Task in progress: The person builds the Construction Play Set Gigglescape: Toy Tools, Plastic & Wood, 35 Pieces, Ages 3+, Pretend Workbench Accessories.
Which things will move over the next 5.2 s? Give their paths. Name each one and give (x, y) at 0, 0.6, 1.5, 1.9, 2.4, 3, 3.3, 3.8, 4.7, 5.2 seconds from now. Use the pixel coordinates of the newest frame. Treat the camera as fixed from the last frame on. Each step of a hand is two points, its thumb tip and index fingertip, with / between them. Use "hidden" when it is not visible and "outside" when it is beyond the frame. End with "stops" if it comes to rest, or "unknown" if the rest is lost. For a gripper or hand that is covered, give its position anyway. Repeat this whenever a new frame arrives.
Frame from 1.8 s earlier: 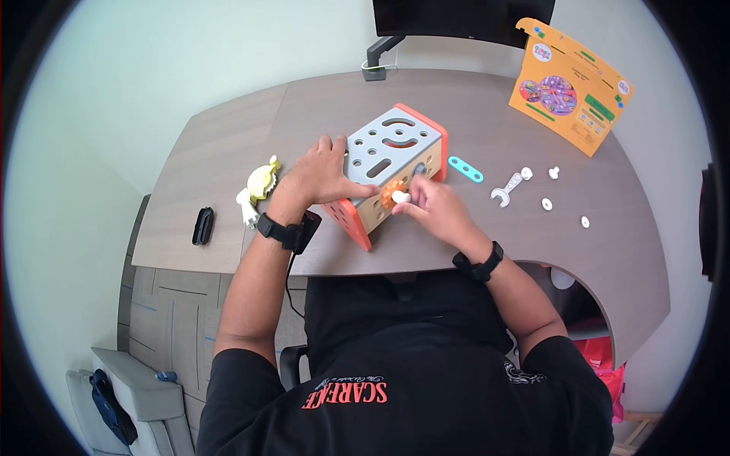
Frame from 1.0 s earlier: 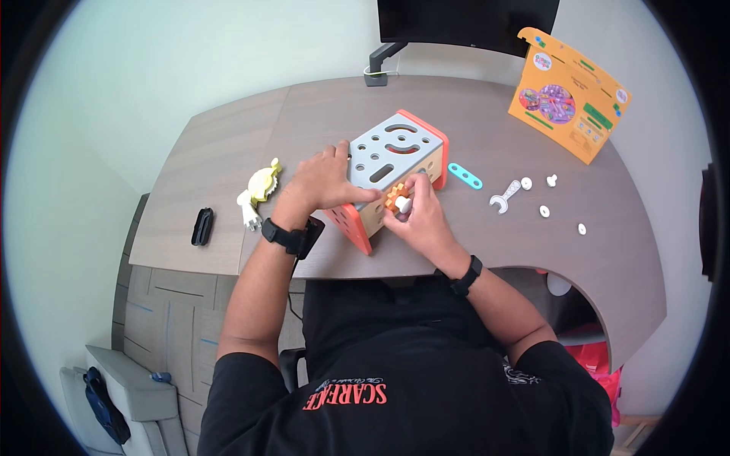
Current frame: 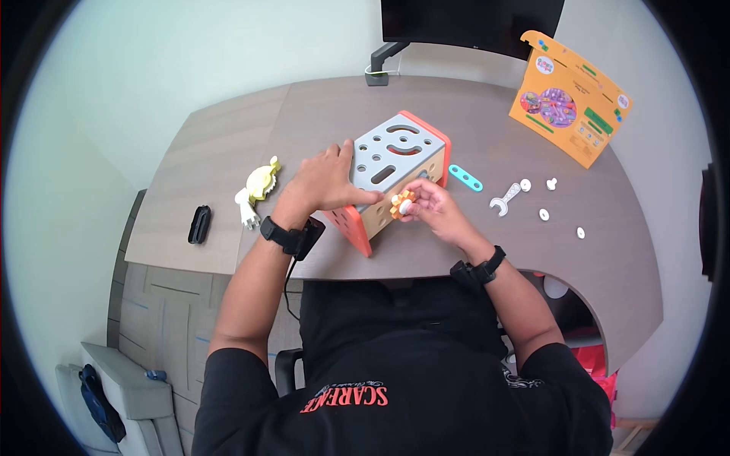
toy workbench with orange ends: (391, 172) (390, 173) (392, 174) (389, 175) (378, 171) (378, 171) (378, 171) (377, 175) (380, 159) (383, 159)
orange toy gear: (400, 204) (395, 199) (395, 199) (395, 199) (395, 199) (395, 199) (395, 199) (395, 199) (354, 154) (342, 155)
white toy bolt: (406, 207) (402, 202) (402, 202) (402, 202) (402, 202) (402, 202) (402, 202) (402, 202) (353, 149) (334, 152)
white toy bolt: (552, 184) (552, 184) (552, 184) (552, 182) (537, 150) (370, 189) (344, 192) (313, 195) (346, 189) (367, 186)
left hand: (381, 201)/(342, 145) (381, 199)/(340, 144) (373, 215)/(337, 157) (369, 224)/(336, 161) (324, 183)/(291, 148) (356, 200)/(353, 180) (334, 203)/(331, 185) (311, 202)/(305, 191) (331, 218)/(303, 175) (307, 204)/(343, 187)
right hand: (405, 204)/(402, 193) (414, 222)/(423, 223) (514, 205)/(529, 204) (548, 186)/(560, 183) (539, 151)/(544, 153) (384, 190)/(376, 178) (367, 200)/(360, 177) (432, 136)/(435, 129) (452, 150)/(453, 140) (440, 155)/(433, 117)

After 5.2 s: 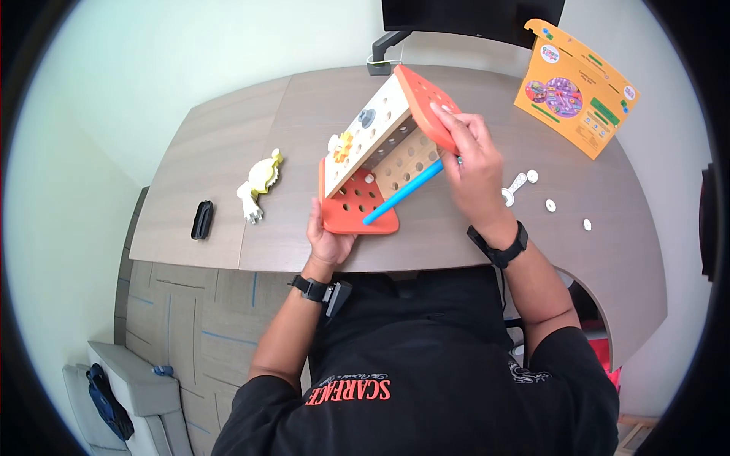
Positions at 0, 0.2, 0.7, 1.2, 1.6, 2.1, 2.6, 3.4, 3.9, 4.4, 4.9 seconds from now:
toy workbench with orange ends: (386, 150) (387, 158) (385, 159) stops
orange toy gear: (343, 147) (340, 160) (337, 168) hidden hidden hidden hidden hidden hidden hidden hidden
white toy bolt: (334, 144) (331, 158) (329, 168) hidden hidden hidden hidden hidden hidden hidden hidden
white toy nut: (551, 205) (551, 205) (551, 205) (551, 205) (553, 210) (554, 214) (550, 224) (542, 243) (538, 238) (524, 218) (389, 183)
left hand: (309, 197)/(345, 180) (304, 188)/(357, 179) (337, 187)/(358, 181) (363, 185)/(328, 136) (354, 179)/(333, 132) (352, 177)/(333, 134) (352, 179)/(336, 134) (352, 179)/(336, 136) (355, 179)/(341, 133) (354, 178)/(338, 134) (357, 180)/(335, 134)
right hand: (444, 146)/(437, 106) (428, 145)/(411, 109) (407, 142)/(380, 113) (388, 152)/(360, 126) (523, 136)/(523, 122) (546, 206)/(550, 194) (554, 223)/(556, 209) (544, 188)/(542, 186) (536, 243)/(539, 230) (526, 220)/(525, 211) (395, 188)/(388, 182)

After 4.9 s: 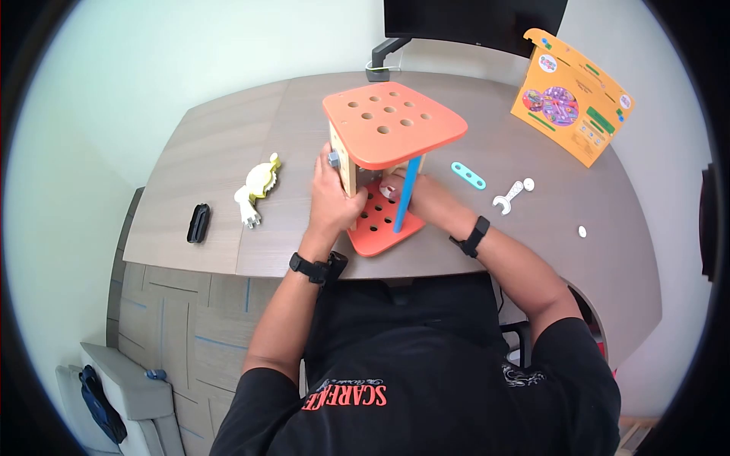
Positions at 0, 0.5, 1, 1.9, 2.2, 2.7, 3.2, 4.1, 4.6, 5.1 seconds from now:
toy workbench with orange ends: (383, 168) (385, 168) (384, 166) (384, 166) (385, 167) (382, 166) (380, 163) (397, 164) (395, 172) (396, 183)
orange toy gear: hidden hidden hidden hidden hidden hidden hidden (350, 197) (379, 210) hidden
left hand: (359, 186)/(337, 140) (357, 188)/(338, 142) (355, 187)/(337, 142) (360, 190)/(335, 144) (358, 190)/(334, 144) (353, 187)/(339, 142) (356, 184)/(329, 141) (368, 216)/(364, 146) (392, 220)/(405, 169) (397, 225)/(421, 184)
right hand: (395, 195)/(388, 189) (386, 190)/(382, 184) (385, 186)/(384, 178) (382, 189)/(380, 183) (384, 189)/(381, 181) (379, 185)/(383, 182) (384, 191)/(375, 180) (463, 180)/(456, 157) (469, 170)/(455, 171) (464, 172)/(435, 174)

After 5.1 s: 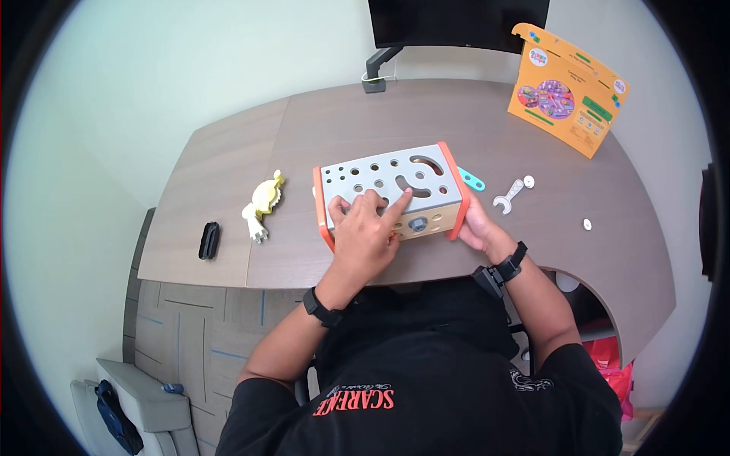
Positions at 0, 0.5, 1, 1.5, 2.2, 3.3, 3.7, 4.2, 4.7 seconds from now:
white toy bolt: (528, 181) (528, 181) (526, 179) (469, 151) (439, 176) (438, 180) (440, 177) hidden hidden
right hand: (457, 175)/(430, 180) (459, 182)/(450, 187) (526, 188)/(523, 178) (479, 148)/(472, 141) (446, 178)/(439, 168) (436, 173)/(453, 171) (443, 175)/(443, 166) (429, 172)/(451, 175) (427, 168)/(452, 175)

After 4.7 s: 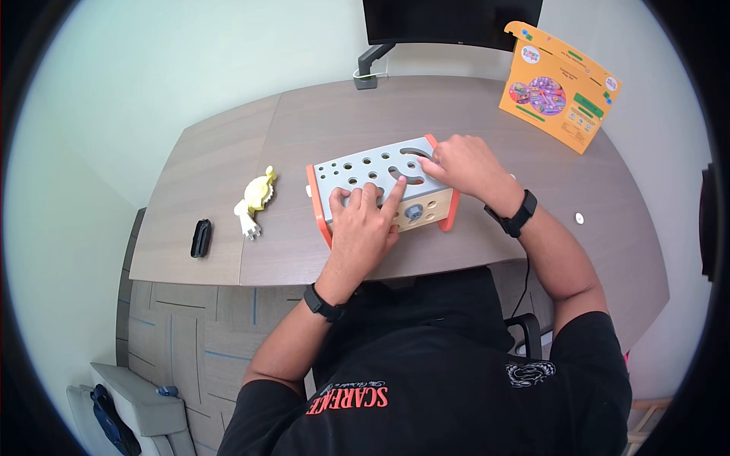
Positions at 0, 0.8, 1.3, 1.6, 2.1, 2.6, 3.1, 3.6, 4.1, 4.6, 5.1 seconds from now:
yellow toy circular saw: (255, 197) (255, 197) (255, 197) (255, 197) (258, 193) (269, 126) (323, 133) (340, 156) stops
left hand: (388, 226)/(403, 181) (357, 230)/(313, 165) (360, 229)/(312, 164) (324, 208)/(285, 170) (255, 217)/(239, 216) (293, 145)/(276, 120) (323, 160)/(314, 121) (329, 172)/(326, 131) (328, 173)/(324, 156) stops
right hand: (423, 162)/(447, 169) (424, 148)/(449, 156) (427, 141)/(446, 154) (413, 147)/(439, 154) (400, 191)/(394, 176) (401, 192)/(393, 176) (400, 192)/(393, 176) (399, 190)/(395, 175) (388, 173)/(365, 142) (401, 163)/(373, 145) (462, 185)/(469, 176)

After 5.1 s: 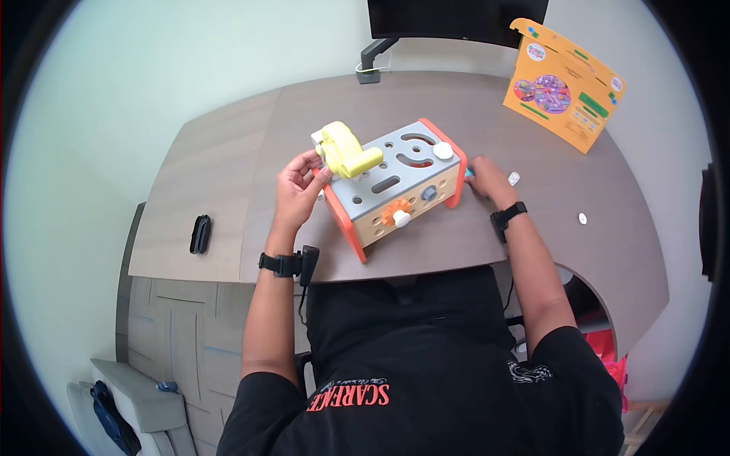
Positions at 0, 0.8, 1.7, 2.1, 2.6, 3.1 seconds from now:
teal three-hole strip: (469, 173) (362, 198) (346, 194) stops
left hand: (328, 169)/(325, 150) (328, 169)/(327, 153) (327, 169)/(328, 152) (327, 169)/(327, 152) (304, 170)/(302, 152) (210, 236)/(192, 229)
right hand: (466, 182)/(473, 173) (383, 210)/(369, 185) (405, 207)/(372, 189) (405, 209)/(375, 193) (406, 207)/(381, 162) (439, 253)/(432, 245)

